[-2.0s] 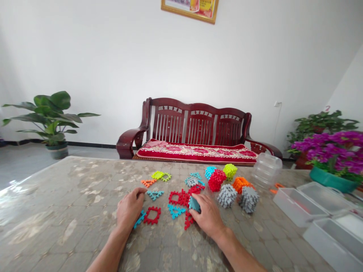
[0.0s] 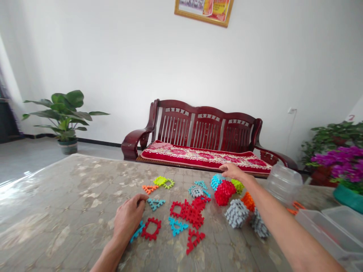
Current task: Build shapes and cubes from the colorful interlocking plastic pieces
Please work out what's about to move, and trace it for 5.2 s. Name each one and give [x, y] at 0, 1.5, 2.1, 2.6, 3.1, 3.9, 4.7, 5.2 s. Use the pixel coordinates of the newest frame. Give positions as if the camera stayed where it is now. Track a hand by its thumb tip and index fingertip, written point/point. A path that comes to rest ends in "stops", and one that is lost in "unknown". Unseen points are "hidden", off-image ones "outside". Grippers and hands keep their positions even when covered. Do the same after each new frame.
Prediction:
red square frame piece: [151, 229] [151, 229] [151, 229] [157, 233] stops
blue square frame piece: [138, 230] [138, 230] [138, 230] [143, 238] stops
left hand: [142, 201]/[147, 200] [142, 201]/[147, 198] [143, 201]/[148, 197] [158, 210]/[164, 202] [156, 207]/[157, 194] [156, 207]/[157, 197] stops
right hand: [222, 176]/[218, 169] [199, 219]/[195, 206] [183, 234]/[179, 232] [184, 233]/[178, 231] [184, 234]/[178, 232] [184, 234]/[178, 232] [186, 225]/[179, 223] [165, 191]/[163, 179]

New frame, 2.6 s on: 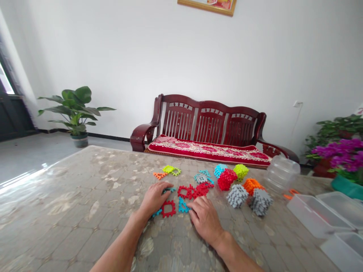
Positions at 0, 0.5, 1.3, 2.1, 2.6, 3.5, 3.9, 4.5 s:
lime green solid square tile: [168, 169] [168, 169] [168, 169] [168, 169] [168, 170] [187, 179] [196, 187] [194, 188]
left hand: [168, 192]/[173, 187] [166, 190]/[166, 180] [166, 190]/[166, 182] stops
right hand: [191, 210]/[186, 208] [191, 210]/[186, 209] [191, 211]/[186, 209] [193, 203]/[187, 201] [173, 177]/[171, 167] [191, 174]/[186, 171] [198, 187]/[198, 179] [190, 193]/[190, 185]

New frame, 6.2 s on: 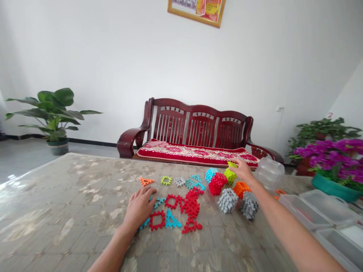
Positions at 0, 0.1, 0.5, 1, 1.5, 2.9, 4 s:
orange triangle piece: [146, 181] [146, 181] [146, 181] [146, 181] [150, 182] hidden [158, 190]
left hand: [153, 197]/[156, 192] [153, 197]/[156, 192] [153, 197]/[156, 192] [154, 196]/[156, 192] [143, 184]/[149, 180] [159, 184]/[157, 180] [198, 187]/[197, 182]
right hand: [229, 167]/[228, 159] [231, 169]/[230, 161] [231, 170]/[230, 162] [215, 178]/[211, 172] [183, 227]/[183, 208] [198, 211]/[194, 199] [202, 210]/[195, 203]

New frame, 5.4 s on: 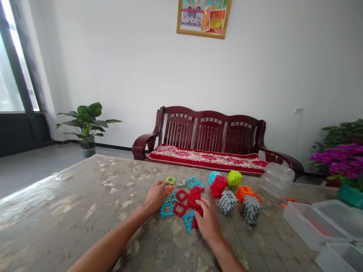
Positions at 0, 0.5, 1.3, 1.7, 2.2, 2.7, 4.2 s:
lime green square frame piece: [171, 181] [171, 181] [189, 196] [189, 196] [187, 195] [218, 170] hidden
left hand: [166, 188]/[169, 185] [167, 182]/[169, 183] [163, 191]/[164, 187] [155, 196]/[157, 191] [155, 197]/[159, 190] stops
right hand: [199, 212]/[195, 202] [199, 212]/[195, 203] [202, 210]/[197, 199] [197, 205]/[192, 193] [189, 199]/[187, 187] [217, 176]/[214, 162] [202, 206]/[197, 194]

